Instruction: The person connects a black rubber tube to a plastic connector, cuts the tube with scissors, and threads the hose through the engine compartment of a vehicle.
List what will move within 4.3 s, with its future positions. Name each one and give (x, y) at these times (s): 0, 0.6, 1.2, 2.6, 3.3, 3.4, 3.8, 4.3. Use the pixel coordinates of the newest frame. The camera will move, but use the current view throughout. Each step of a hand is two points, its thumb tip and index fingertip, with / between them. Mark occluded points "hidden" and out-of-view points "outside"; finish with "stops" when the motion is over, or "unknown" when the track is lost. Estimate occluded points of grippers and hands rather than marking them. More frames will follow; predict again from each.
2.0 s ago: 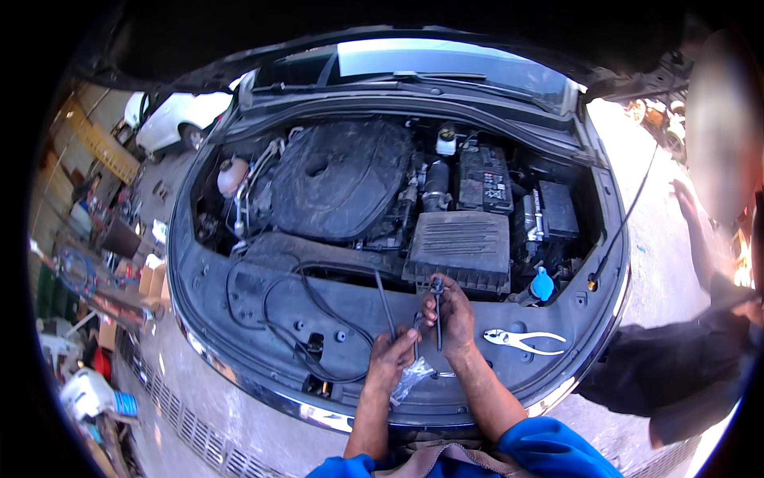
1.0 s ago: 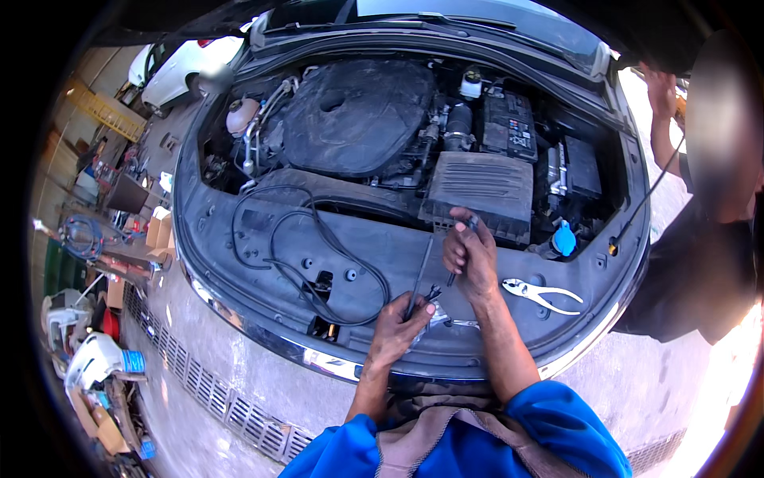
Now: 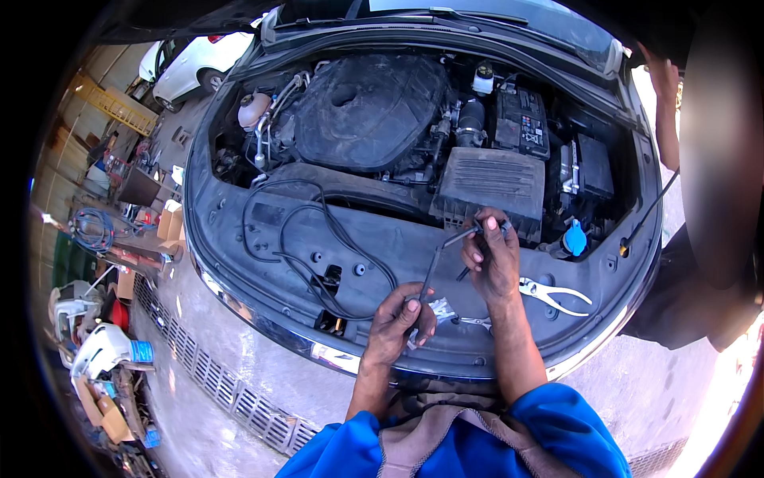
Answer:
short black rubber tube: (425, 290) (427, 297) (429, 294) (436, 294) (437, 289) (436, 289) (438, 280) (422, 295)
black plastic connector: (473, 229) (477, 234) (482, 238) (475, 258) (465, 258) (458, 258) (454, 246) (434, 242)
left hand: (414, 300)/(431, 292) (418, 301)/(437, 305) (423, 300)/(433, 306) (439, 299)/(443, 284) (439, 293)/(444, 287) (439, 288)/(446, 290) (436, 282)/(445, 287) (414, 282)/(430, 288)

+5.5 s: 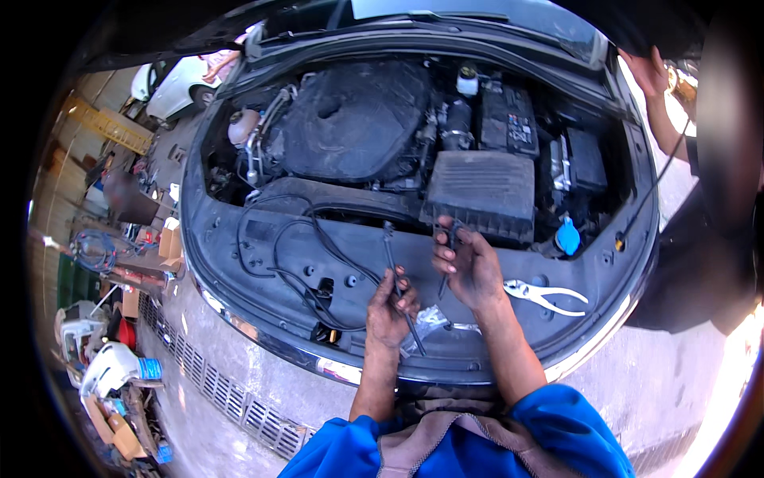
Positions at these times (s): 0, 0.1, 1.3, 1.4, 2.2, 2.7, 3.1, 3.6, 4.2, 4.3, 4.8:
short black rubber tube: (399, 292) (402, 294) (424, 303) (423, 302) (427, 299) (426, 300) (454, 320) (463, 325) (458, 322) (454, 319) (406, 313)
short black tube with end fitting: (449, 261) (450, 252) (455, 248) (451, 248) (471, 277) (472, 284) (479, 277) (477, 286) (484, 289) (485, 291) (473, 293)
black plastic connector: (388, 228) (392, 231) hidden hidden (403, 241) (405, 243) (450, 261) (452, 263) (448, 262) (444, 256) (384, 247)
left hand: (384, 273)/(398, 270) (388, 274)/(403, 272) (404, 263)/(419, 261) (405, 262)/(421, 260) (408, 264)/(424, 262) (413, 275)/(427, 275) (448, 293)/(460, 294) (453, 293)/(463, 295) (449, 291)/(460, 294) (444, 286)/(454, 289) (389, 284)/(402, 282)
right hand: (464, 231)/(445, 221) (464, 232)/(447, 223) (453, 227)/(433, 227) (451, 227)/(432, 227) (459, 261)/(451, 253) (459, 271)/(462, 257) (468, 271)/(473, 255) (475, 279)/(477, 260) (476, 288)/(480, 268) stops

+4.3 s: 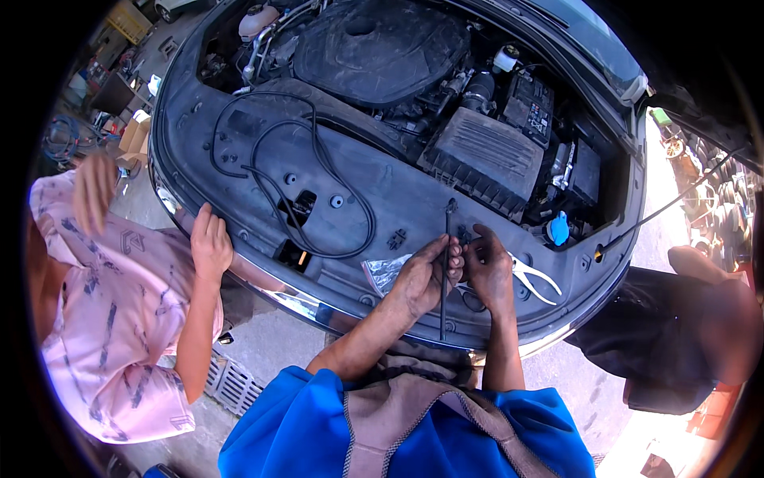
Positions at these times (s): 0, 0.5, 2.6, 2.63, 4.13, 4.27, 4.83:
short black rubber tube: (445, 272) (403, 254) (253, 248) (252, 249) (273, 237) (273, 238) (253, 234)
black plastic connector: (451, 207) (399, 178) (201, 199) (199, 200) (219, 196) (216, 195) (198, 191)
long black rubber hose: (316, 146) (316, 146) (280, 134) (275, 133) (230, 167) (230, 166) (223, 164)
left hand: (442, 236)/(453, 242) (392, 219)/(408, 220) (226, 231)/(234, 224) (224, 230)/(231, 222) (245, 222)/(256, 212) (241, 223)/(254, 211) (229, 222)/(243, 213)
right hand: (468, 250)/(477, 230) (468, 252)/(477, 229) (299, 210)/(304, 204) (300, 213)/(304, 206) (303, 254)/(309, 242) stops

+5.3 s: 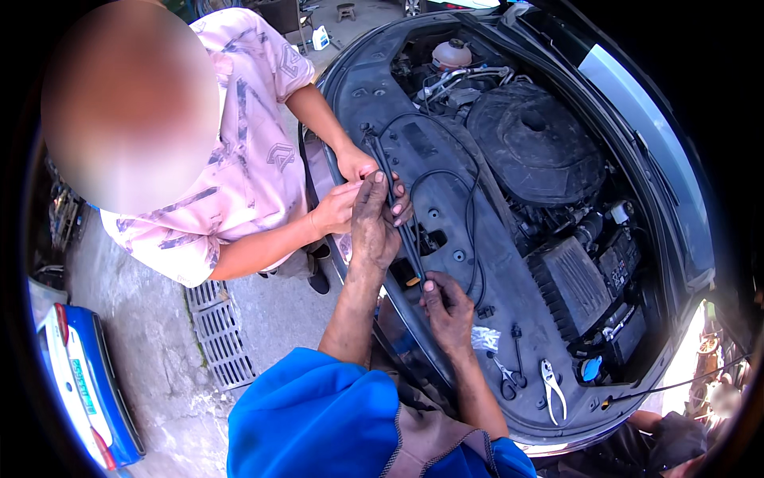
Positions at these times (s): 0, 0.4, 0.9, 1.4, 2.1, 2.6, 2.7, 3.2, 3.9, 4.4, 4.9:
short black rubber tube: (396, 209) (404, 212) (403, 207) (440, 292) (427, 306) (422, 286) (423, 270) (414, 223) (405, 178) (445, 225) (445, 225)
black plastic connector: (369, 131) (379, 137) (381, 136) (419, 207) (375, 203) (363, 192) (381, 184) (403, 164) (424, 145) (416, 146) (416, 146)
long black rubber hose: (463, 188) (465, 186) (463, 184) (471, 204) (479, 226) (478, 221) (478, 217) (485, 224) (493, 223) (483, 220) (479, 218)
left hand: (377, 176)/(392, 176) (386, 178)/(403, 181) (393, 183)/(406, 186) (425, 251)/(434, 243) (392, 246)/(408, 240) (386, 235)/(400, 231) (390, 221)/(403, 220) (386, 142)/(384, 151) (401, 163)/(389, 156) (449, 311)/(460, 301) (427, 325)/(432, 316)
right hand: (426, 284)/(427, 276) (423, 283)/(429, 276) (426, 283)/(431, 277) (436, 303)/(439, 295) (441, 324)/(446, 316) (443, 324)/(449, 317) (449, 320)/(453, 314) (456, 300)/(461, 294) (466, 295)/(472, 289) (457, 312)/(462, 305) (507, 386)/(520, 376)

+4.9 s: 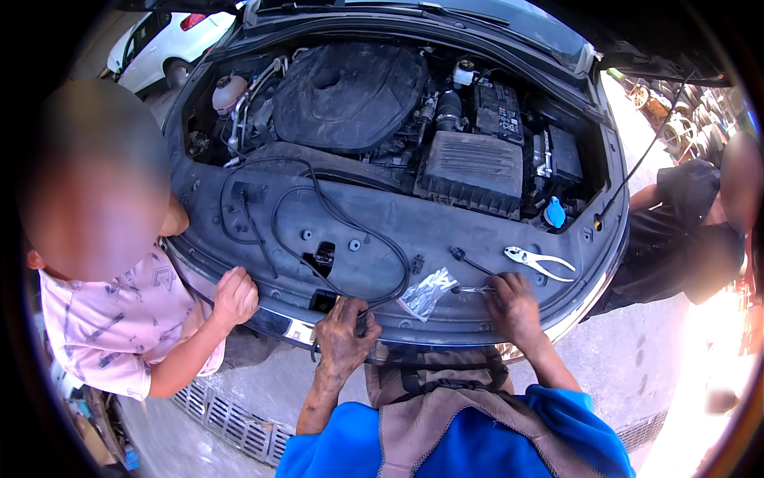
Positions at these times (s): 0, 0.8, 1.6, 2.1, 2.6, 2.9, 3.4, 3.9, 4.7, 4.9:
black-handled scissors: (487, 290) (427, 347) (403, 333) (404, 330) (407, 326) (433, 327) (513, 294) (507, 295) (524, 295) (524, 295)
left hand: (368, 316)/(363, 307) (375, 325)/(369, 316) (379, 318)/(373, 314) (382, 316)/(378, 312) (381, 315)/(377, 311) (381, 316)/(379, 315) (360, 313)/(373, 317) (378, 323)/(381, 324) (370, 321)/(373, 318) (378, 315)/(379, 314)
right hand: (490, 298)/(492, 279) (441, 360)/(432, 337) (404, 348)/(401, 334) (407, 346)/(402, 331) (408, 344)/(402, 329) (434, 348)/(433, 324) (521, 310)/(519, 288) (504, 309)/(505, 289) (473, 272)/(476, 259) (473, 276)/(474, 264)

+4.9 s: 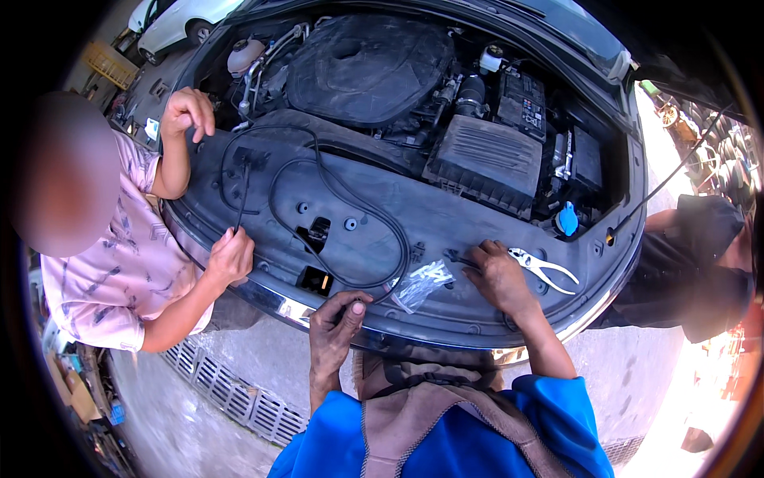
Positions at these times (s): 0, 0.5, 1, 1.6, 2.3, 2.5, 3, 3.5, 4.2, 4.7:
short black tube with end fitting: (467, 262) (471, 277) (442, 286) (449, 285) (485, 268) (481, 269) (482, 267) (481, 264) hidden hidden
black plastic connector: (417, 252) (417, 252) (417, 252) (417, 252) (417, 252) (417, 252) (417, 252) (417, 252) (431, 255) (429, 284)
black rubber tube piece: (339, 313) (378, 308) (381, 303) (389, 301) (295, 255) (269, 221) (242, 231) (293, 288) (368, 297) (391, 308)
left hand: (363, 302)/(366, 300) (412, 303)/(401, 282) (411, 289)/(404, 282) (414, 286)/(410, 286) (283, 221)/(305, 233) (272, 195)/(287, 208) (246, 209)/(248, 214) (270, 230)/(289, 242) (393, 284)/(400, 280) (412, 306)/(409, 289)
right hand: (471, 271)/(474, 260) (466, 282)/(467, 270) (453, 297)/(455, 282) (468, 296)/(468, 285) (485, 271)/(488, 259) (483, 275)/(484, 264) (498, 280)/(500, 276) (490, 286)/(493, 278) (431, 270)/(433, 244) (434, 295)/(435, 272)

